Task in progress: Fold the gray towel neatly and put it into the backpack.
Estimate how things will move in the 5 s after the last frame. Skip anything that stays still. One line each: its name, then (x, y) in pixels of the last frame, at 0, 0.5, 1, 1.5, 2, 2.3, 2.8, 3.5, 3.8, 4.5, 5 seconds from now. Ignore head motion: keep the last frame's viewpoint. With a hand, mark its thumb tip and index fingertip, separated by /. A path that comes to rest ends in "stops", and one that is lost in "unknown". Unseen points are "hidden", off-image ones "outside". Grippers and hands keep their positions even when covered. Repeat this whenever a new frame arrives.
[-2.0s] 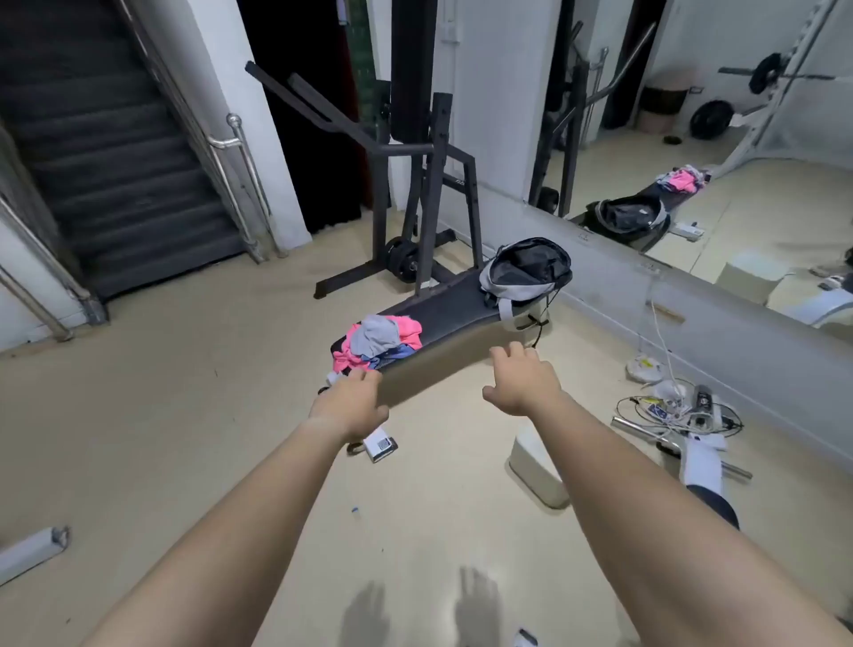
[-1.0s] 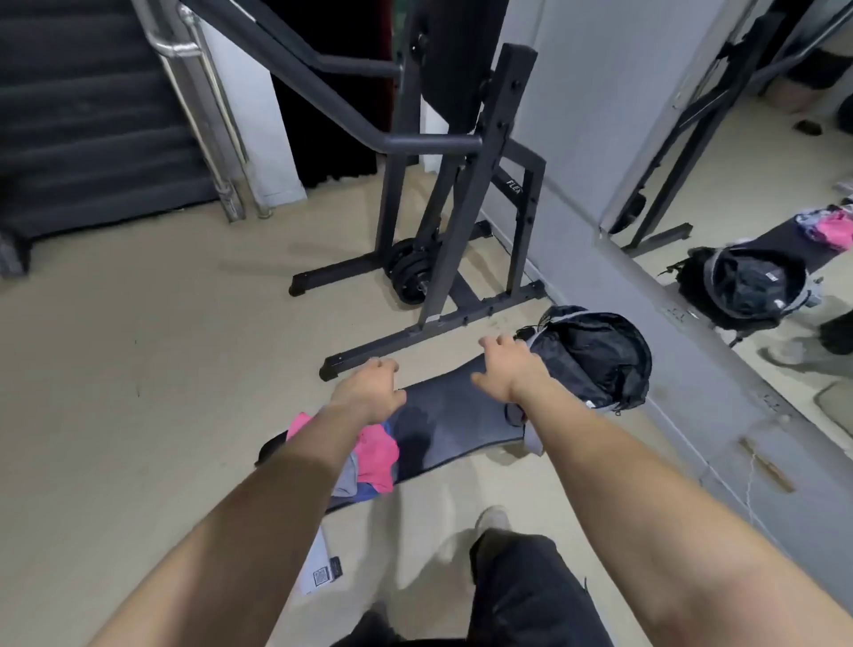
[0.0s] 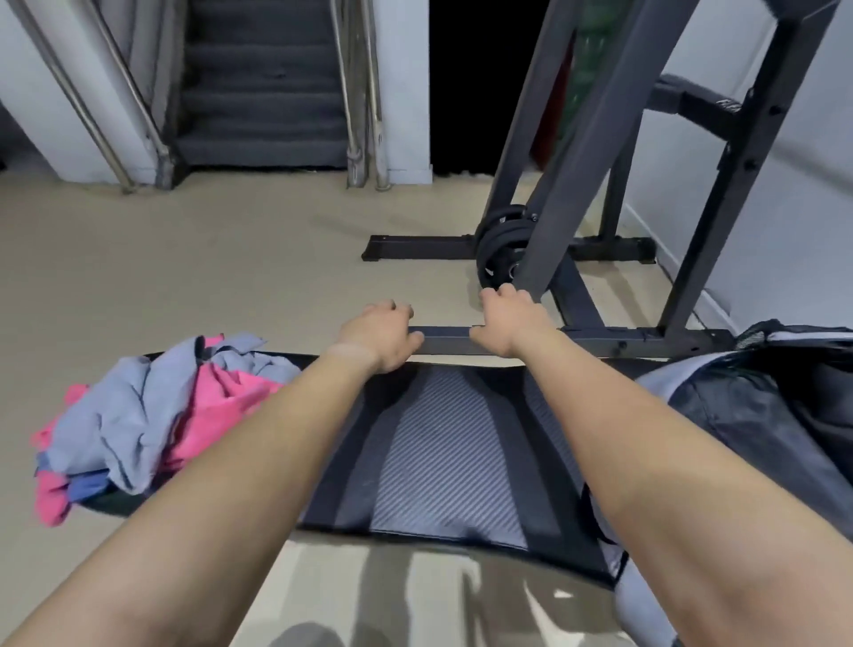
gray towel: (133, 414) (133, 414) (122, 404) (125, 324) (398, 293) (439, 453) (419, 461) (423, 455) (437, 486) (455, 486) (425, 447)
left hand: (419, 331)/(406, 314) (244, 461)/(241, 417) (157, 457)/(141, 421) (1, 269)/(10, 243) (255, 84)/(280, 83) (366, 390)/(371, 388) (388, 430)/(391, 423) (357, 424)/(363, 416) (409, 451)/(413, 447) (441, 457)/(447, 446) (345, 401)/(340, 400)
right hand: (474, 330)/(487, 304) (363, 433)/(378, 374) (171, 425)/(156, 390) (98, 236)/(116, 242) (403, 31)/(412, 49) (453, 394)/(479, 406) (410, 422)/(399, 394) (434, 406)/(447, 418) (393, 449)/(402, 445) (438, 454)/(440, 456) (509, 417)/(497, 415)

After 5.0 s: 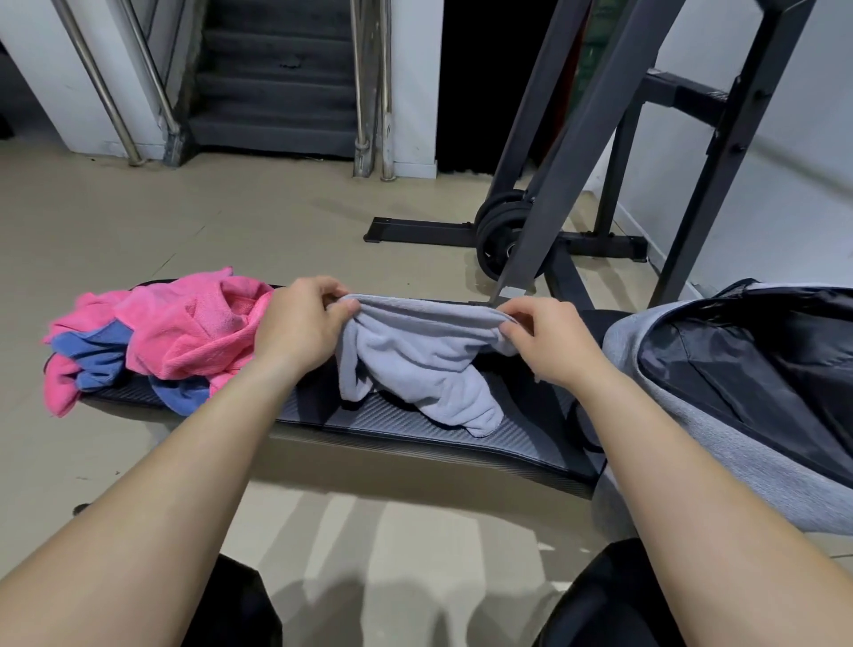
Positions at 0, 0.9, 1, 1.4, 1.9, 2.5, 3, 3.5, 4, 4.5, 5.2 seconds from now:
gray towel: (424, 358) (447, 388) (450, 391) (457, 400) (463, 398) (459, 400) (461, 402) (457, 320) (468, 336) (500, 365) (486, 359)
left hand: (354, 298)/(349, 300) (415, 367)/(451, 364) (423, 379)/(454, 372) (462, 370)/(460, 367) (479, 362)/(470, 361) (481, 365)/(476, 361) (480, 362)/(464, 359) (413, 330)/(404, 322) (410, 333)/(414, 323) (515, 306)/(509, 312) (455, 321)/(464, 317)
right hand: (505, 323)/(495, 323) (464, 359)/(469, 355) (463, 367)/(463, 353) (477, 375)/(462, 342) (494, 376)/(492, 368) (489, 365)/(487, 350) (481, 368)/(481, 365) (499, 177)/(482, 177) (497, 235)/(488, 239) (516, 280)/(509, 279) (496, 275)/(490, 279)

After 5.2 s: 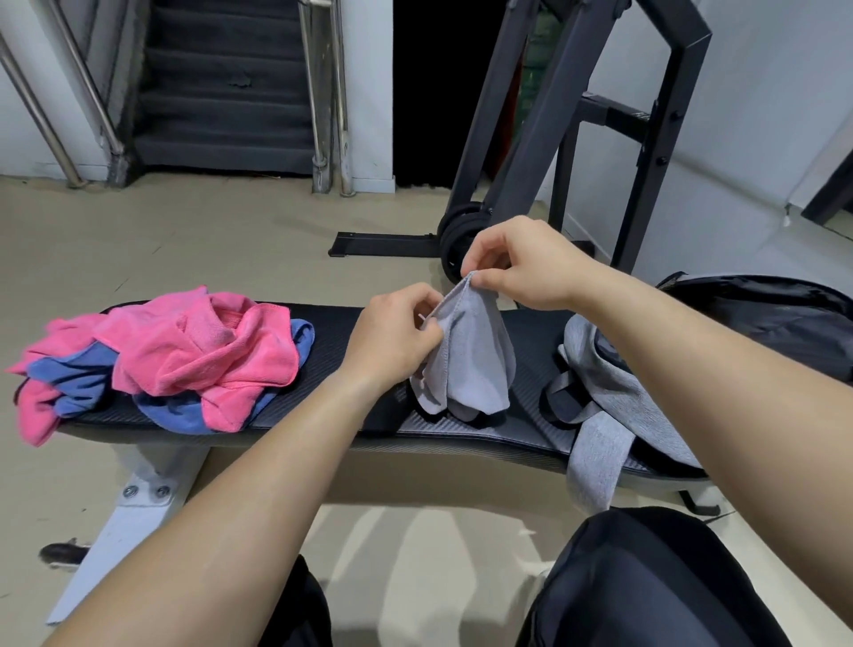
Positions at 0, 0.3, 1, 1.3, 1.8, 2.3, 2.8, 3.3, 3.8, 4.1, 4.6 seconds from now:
gray towel: (468, 351) (444, 333) (451, 336) (459, 339) (455, 350) (444, 299) (464, 252) (457, 299) (434, 256) (442, 275) (432, 399)
left hand: (438, 319)/(446, 316) (363, 319)/(372, 316) (318, 343)/(332, 337) (326, 341)/(332, 327) (363, 362)/(358, 355) (298, 192)/(308, 176) (255, 149)/(277, 150) (270, 116)/(284, 120) (292, 161)/(307, 172) (304, 237)/(311, 245) (315, 378)/(318, 389)
right hand: (471, 277)/(467, 280) (466, 239)/(463, 243) (522, 240)/(514, 244) (550, 254)/(538, 257) (556, 279)/(540, 276) (584, 204)/(570, 198) (632, 88)/(615, 97) (606, 178)/(610, 184) (572, 172)/(563, 181) (573, 241)/(562, 249) (551, 379)/(543, 391)

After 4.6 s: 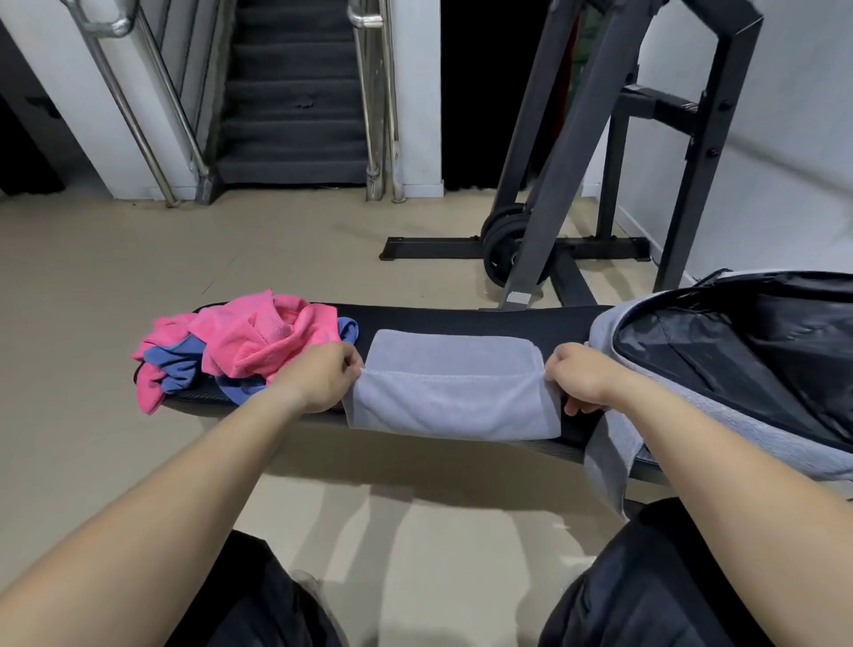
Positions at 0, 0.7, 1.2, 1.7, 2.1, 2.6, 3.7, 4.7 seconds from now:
gray towel: (453, 387) (461, 373) (452, 374) (451, 376) (450, 375) (455, 373) (456, 373) (457, 264)
left hand: (354, 366)/(356, 375) (447, 327)/(445, 310) (512, 354)/(510, 350) (507, 352)/(505, 350) (506, 341)/(510, 336) (507, 333)/(512, 326) (505, 331)/(505, 318) (400, 188)/(410, 172)
right hand: (565, 372)/(557, 382) (518, 338)/(513, 340) (532, 332)/(526, 334) (530, 347)/(532, 331) (519, 336)/(519, 319) (517, 329)/(521, 314) (512, 331)/(514, 312) (496, 170)/(492, 167)

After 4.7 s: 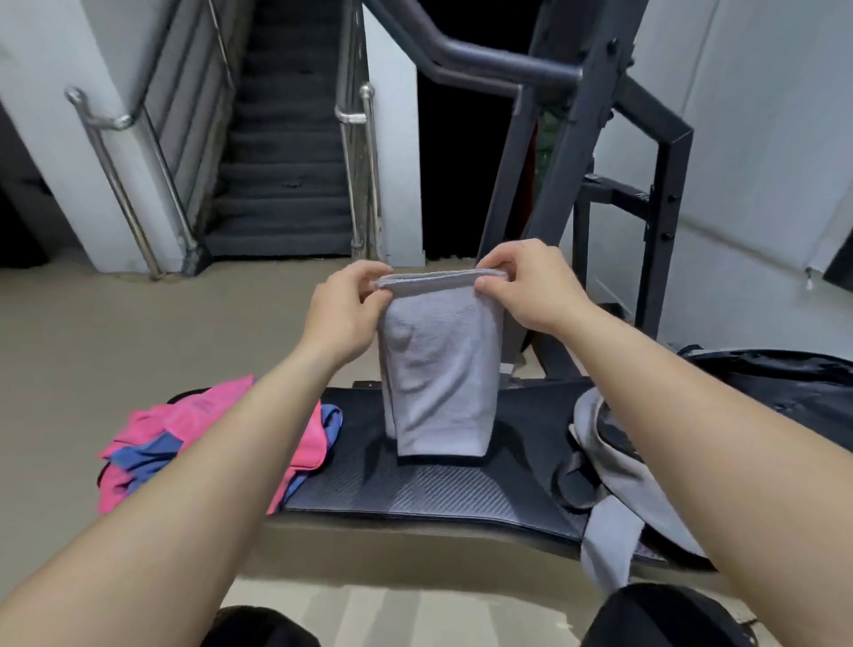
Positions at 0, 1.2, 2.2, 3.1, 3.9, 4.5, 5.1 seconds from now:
gray towel: (441, 363) (445, 420) (427, 422) (424, 454) stops
left hand: (384, 292)/(394, 278) (386, 321)/(393, 324) (394, 350)/(400, 349) (375, 476)/(386, 466) (420, 440)/(409, 407) (420, 439)/(409, 405) (420, 441)/(420, 411)
right hand: (475, 277)/(470, 274) (483, 317)/(493, 327) (453, 349)/(460, 353) (466, 480)/(460, 468) (431, 447)/(465, 412) (472, 418)/(463, 420) (440, 430)/(445, 402)

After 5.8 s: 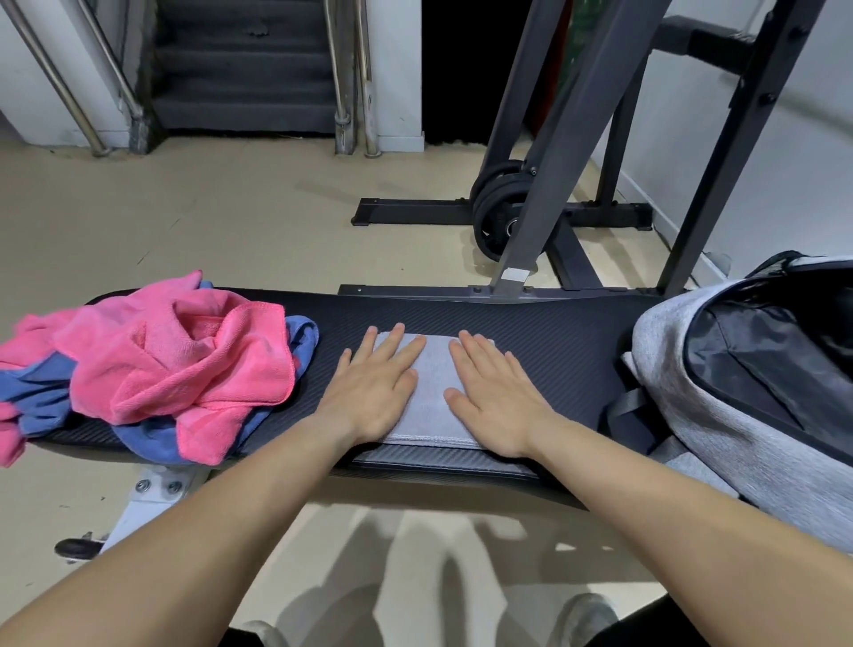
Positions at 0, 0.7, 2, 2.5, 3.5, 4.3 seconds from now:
gray towel: (432, 390) (436, 389) (444, 424) (441, 426) outside (735, 326)
left hand: (409, 364)/(423, 335) (399, 370)/(386, 353) (421, 385)/(414, 381) (423, 389)/(413, 363) outside/(781, 273) (715, 313)/(712, 299)
right hand: (448, 386)/(454, 338) (462, 370)/(474, 351) (445, 414)/(480, 409) (448, 386)/(447, 353) outside (757, 313)/(763, 313)

